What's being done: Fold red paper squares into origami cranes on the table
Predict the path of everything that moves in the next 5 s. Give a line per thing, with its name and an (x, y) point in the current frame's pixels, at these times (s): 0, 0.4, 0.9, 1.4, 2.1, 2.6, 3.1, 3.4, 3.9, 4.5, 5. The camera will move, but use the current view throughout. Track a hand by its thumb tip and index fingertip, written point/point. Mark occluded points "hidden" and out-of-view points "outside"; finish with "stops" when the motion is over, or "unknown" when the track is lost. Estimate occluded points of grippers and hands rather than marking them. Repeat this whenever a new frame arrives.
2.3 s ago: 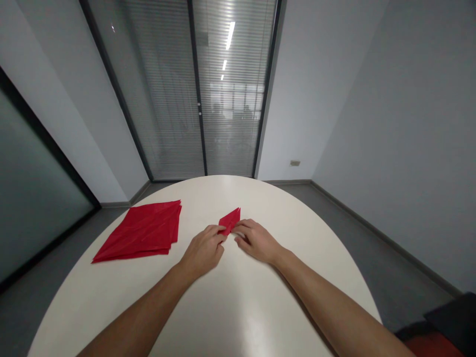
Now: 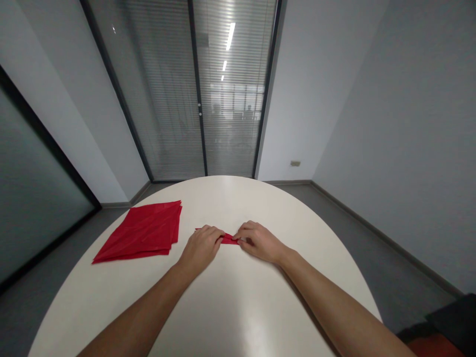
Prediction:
left hand: (220, 238)/(225, 237) (225, 240)/(229, 238) (223, 240)/(228, 237) (220, 242)/(229, 233) (223, 246)/(221, 227) (226, 249)/(228, 228) (224, 245)/(220, 225) (225, 246)/(226, 225) (223, 243)/(228, 231) (222, 241)/(227, 237) (222, 238)/(227, 239)
right hand: (240, 241)/(230, 240) (236, 244)/(225, 244) (250, 241)/(253, 250) (228, 258)/(226, 232) (227, 257)/(227, 230) (230, 254)/(227, 229) (229, 254)/(228, 229) (229, 251)/(226, 228) (233, 238)/(227, 238) (236, 237)/(232, 239) (237, 237)/(233, 240)

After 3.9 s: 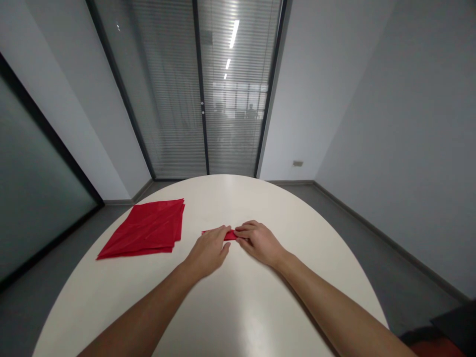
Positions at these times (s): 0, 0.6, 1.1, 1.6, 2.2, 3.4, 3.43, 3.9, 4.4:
left hand: (228, 242)/(232, 230) (227, 241)/(231, 237) (227, 238)/(231, 239) (227, 238)/(232, 238) (226, 240)/(230, 237) (228, 238)/(233, 239) (227, 238)/(232, 238) (224, 235)/(228, 235) (223, 233)/(228, 228)

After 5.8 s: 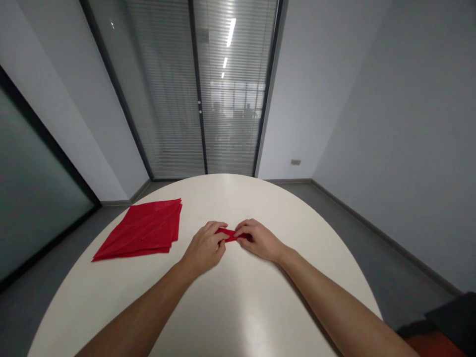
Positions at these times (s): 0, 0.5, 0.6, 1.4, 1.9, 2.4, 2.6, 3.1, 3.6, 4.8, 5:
red origami paper: (230, 235) (230, 233) (230, 233) (231, 232) (231, 231) (237, 242) stops
left hand: (222, 239)/(232, 238) (224, 238)/(230, 237) (224, 238)/(230, 237) (230, 246)/(231, 228) (226, 242)/(231, 231) (226, 249)/(239, 243) (222, 247)/(236, 241) (224, 245)/(235, 234) (222, 236)/(227, 235) (223, 234)/(226, 212) (223, 238)/(232, 238)
right hand: (239, 239)/(234, 239) (239, 235)/(230, 233) (240, 234)/(229, 231) (240, 234)/(234, 234) (240, 235)/(238, 235) (246, 231)/(237, 227) (242, 234)/(231, 227) (242, 242)/(234, 239) (237, 233)/(235, 238) (236, 233)/(233, 233) (238, 233)/(232, 234)

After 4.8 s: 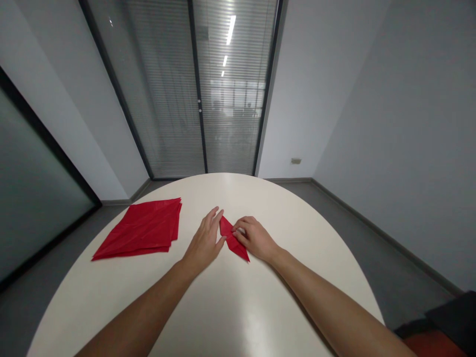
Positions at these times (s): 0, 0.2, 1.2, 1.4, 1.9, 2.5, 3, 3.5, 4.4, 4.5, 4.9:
red origami paper: (232, 239) (234, 240) (229, 233) (229, 233) (228, 231) (229, 224) (231, 233) (234, 238) (237, 233) stops
left hand: (223, 234)/(226, 212) (222, 238)/(232, 238) (220, 238)/(228, 230) (221, 239)/(228, 230) (222, 239)/(229, 234) (221, 227)/(224, 222) (227, 231)/(225, 232) (228, 242)/(233, 236) (222, 246)/(235, 243) (219, 243)/(234, 241) (224, 241)/(230, 237)
right hand: (235, 233)/(233, 233) (237, 233)/(231, 234) (238, 247)/(230, 235) (237, 248)/(231, 236) (241, 231)/(235, 231) (238, 227)/(246, 202) (236, 230)/(242, 206) (238, 235)/(239, 213) (239, 237)/(248, 201) (239, 240)/(239, 209) (246, 243)/(234, 221)

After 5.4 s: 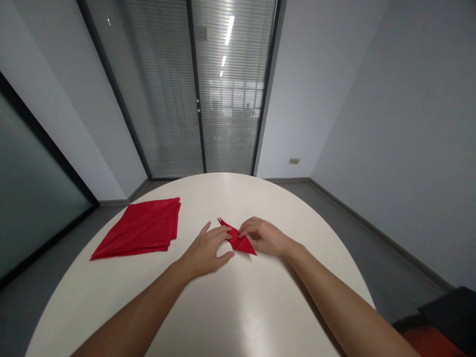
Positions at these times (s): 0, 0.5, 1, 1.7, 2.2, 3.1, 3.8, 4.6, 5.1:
red origami paper: (237, 239) (231, 234) (228, 231) (228, 234) (231, 232) (231, 231) (229, 232) (230, 235) (228, 232)
left hand: (231, 254)/(234, 241) (226, 240)/(230, 227) (228, 241)/(227, 213) (224, 236)/(228, 231) (227, 242)/(234, 242) (229, 242)/(233, 243) (223, 235)/(225, 234) (230, 244)/(232, 242) (230, 239)/(230, 240)
right hand: (244, 240)/(238, 240) (238, 235)/(234, 233) (238, 234)/(235, 233) (235, 238)/(230, 240) (235, 237)/(233, 233) (235, 237)/(232, 225) (234, 234)/(232, 230) (241, 235)/(232, 237) (238, 243)/(230, 242)

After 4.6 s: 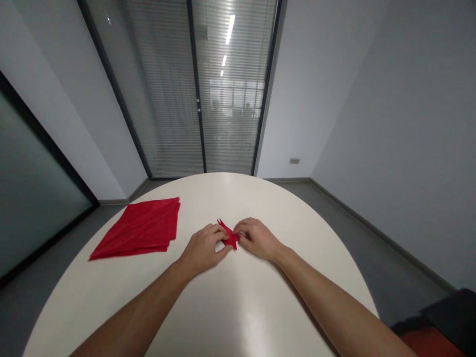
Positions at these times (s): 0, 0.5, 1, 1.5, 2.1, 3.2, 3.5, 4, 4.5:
left hand: (230, 245)/(232, 243) (230, 240)/(230, 240) (224, 239)/(230, 236) (225, 239)/(231, 234) (224, 239)/(230, 232) (225, 230)/(229, 227) (229, 232)/(229, 229) (227, 231)/(225, 225) (228, 232)/(228, 231)
right hand: (241, 236)/(232, 237) (238, 244)/(230, 243) (242, 237)/(230, 230) (241, 235)/(232, 232) (236, 228)/(234, 229) (233, 233)/(234, 228) (234, 230)/(235, 228) (237, 231)/(235, 231) (234, 234)/(234, 233)

